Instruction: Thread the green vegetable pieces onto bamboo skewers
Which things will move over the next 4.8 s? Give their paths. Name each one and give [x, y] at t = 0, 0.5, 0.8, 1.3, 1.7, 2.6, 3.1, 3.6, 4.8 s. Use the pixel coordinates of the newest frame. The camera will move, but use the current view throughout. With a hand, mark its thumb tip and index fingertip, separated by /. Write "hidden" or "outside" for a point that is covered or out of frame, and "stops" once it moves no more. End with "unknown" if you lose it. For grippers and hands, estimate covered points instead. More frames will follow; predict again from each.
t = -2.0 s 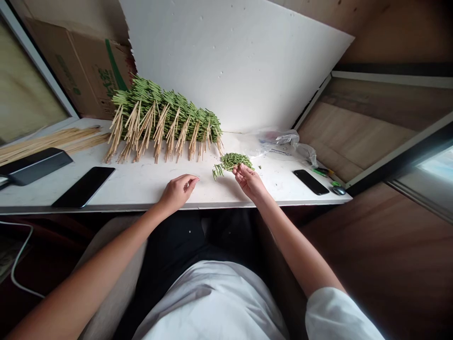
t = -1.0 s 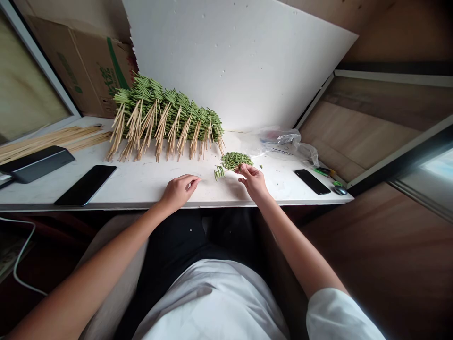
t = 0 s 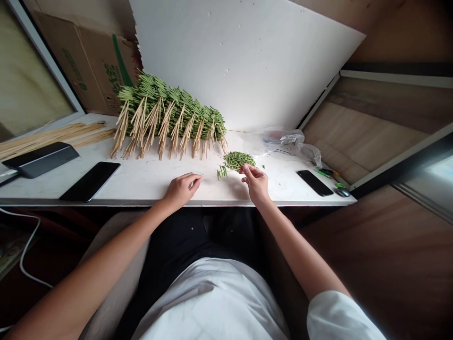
bamboo skewer with green pieces: [217, 173] [218, 171] [218, 172] [218, 171] [218, 172] [218, 172] [218, 171] [218, 173] [222, 181]
green vegetable piece: [243, 168] [239, 167] [240, 168] [239, 168] [240, 169] [237, 169] [238, 167] [232, 170] [234, 178]
right hand: [245, 166]/[242, 167] [244, 165]/[242, 165] [244, 165]/[241, 168] [246, 164]/[243, 167] [245, 165]/[243, 166] [242, 166]/[240, 166] [243, 165]/[241, 166] [237, 168]/[234, 170] [234, 174]/[235, 175]

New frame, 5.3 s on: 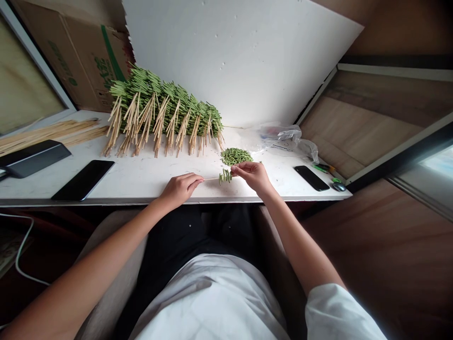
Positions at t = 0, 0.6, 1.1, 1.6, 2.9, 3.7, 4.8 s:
bamboo skewer with green pieces: [219, 178] [218, 173] [214, 168] [215, 168] [216, 169] [215, 170] [208, 160]
green vegetable piece: hidden [243, 160] [243, 162] [240, 164] [238, 165] [235, 166] hidden
left hand: [200, 182]/[204, 182] [199, 179]/[202, 179] [197, 175]/[199, 175] [197, 175]/[199, 175] [198, 176]/[200, 177] [197, 177]/[200, 178] [193, 171]/[194, 172]
right hand: [231, 167]/[233, 170] [241, 160]/[241, 158] [248, 158]/[247, 158] [244, 161]/[243, 160] [241, 163]/[242, 162] [237, 162]/[235, 166] [235, 161]/[233, 161]

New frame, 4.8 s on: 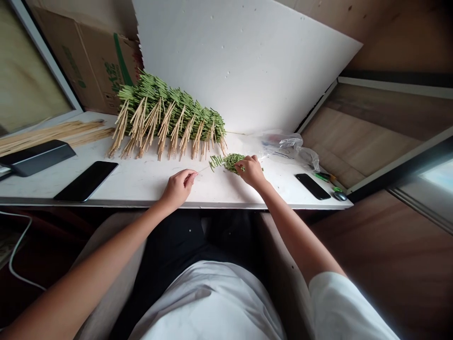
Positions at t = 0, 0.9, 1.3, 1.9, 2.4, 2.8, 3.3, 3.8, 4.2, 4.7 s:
bamboo skewer with green pieces: [211, 165] [218, 173] [218, 174] [218, 175] [218, 175] [219, 176] [212, 165] stops
green vegetable piece: [236, 166] [239, 170] [238, 170] [238, 170] [235, 173] [232, 175] hidden hidden hidden hidden
green vegetable piece: hidden hidden hidden hidden hidden hidden hidden hidden [238, 154] [238, 143]
left hand: [196, 175]/[197, 176] [201, 181]/[202, 182] [201, 182]/[202, 182] [201, 182]/[203, 183] [200, 183]/[203, 183] [201, 183]/[203, 183] [196, 176]/[197, 177] stops
right hand: [237, 167]/[235, 167] [247, 165]/[245, 165] [246, 167]/[243, 167] [245, 167]/[242, 168] [239, 171]/[237, 172] [233, 174]/[233, 177] [248, 161]/[246, 160] [242, 151]/[239, 152] [234, 155]/[237, 154] [241, 142]/[242, 144]

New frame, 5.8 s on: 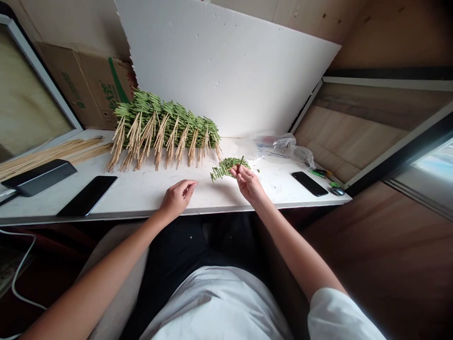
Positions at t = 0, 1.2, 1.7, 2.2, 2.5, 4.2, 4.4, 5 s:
green vegetable piece: [241, 163] [231, 172] [230, 172] [227, 175] hidden hidden hidden hidden
right hand: [239, 167]/[237, 166] [235, 170]/[234, 170] [235, 169]/[233, 170] [227, 174]/[226, 175] [232, 169]/[230, 170] unknown

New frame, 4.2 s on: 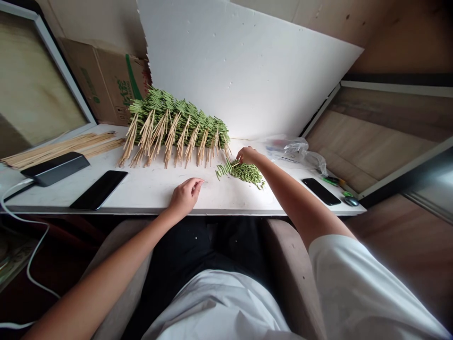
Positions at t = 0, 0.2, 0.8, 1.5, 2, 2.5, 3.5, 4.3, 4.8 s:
bamboo skewer with green pieces: [217, 173] [217, 173] [218, 173] [222, 177] [222, 179] [223, 179] [224, 181] [216, 168] [215, 167]
green vegetable piece: hidden [238, 160] [241, 156] [246, 175] [243, 174] [244, 176] [240, 179] hidden hidden

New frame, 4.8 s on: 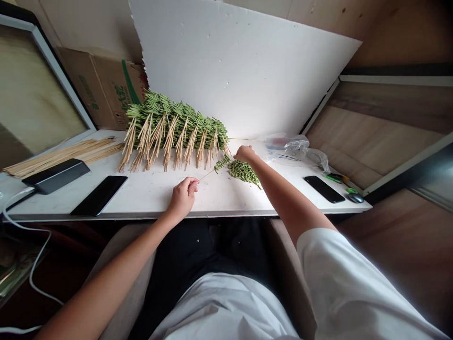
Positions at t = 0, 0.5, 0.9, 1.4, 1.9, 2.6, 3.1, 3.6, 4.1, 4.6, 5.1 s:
bamboo skewer with green pieces: [214, 168] [215, 170] [216, 170] [222, 177] stops
green vegetable piece: hidden hidden [248, 150] [253, 172] [249, 173] [248, 174] [246, 175] [244, 174] hidden hidden hidden
green vegetable piece: hidden hidden hidden hidden hidden hidden hidden hidden [267, 174] [263, 168] [248, 175]
left hand: [196, 182]/[198, 184] [196, 182]/[199, 184] [197, 183]/[199, 184] [200, 186]/[203, 188] stops

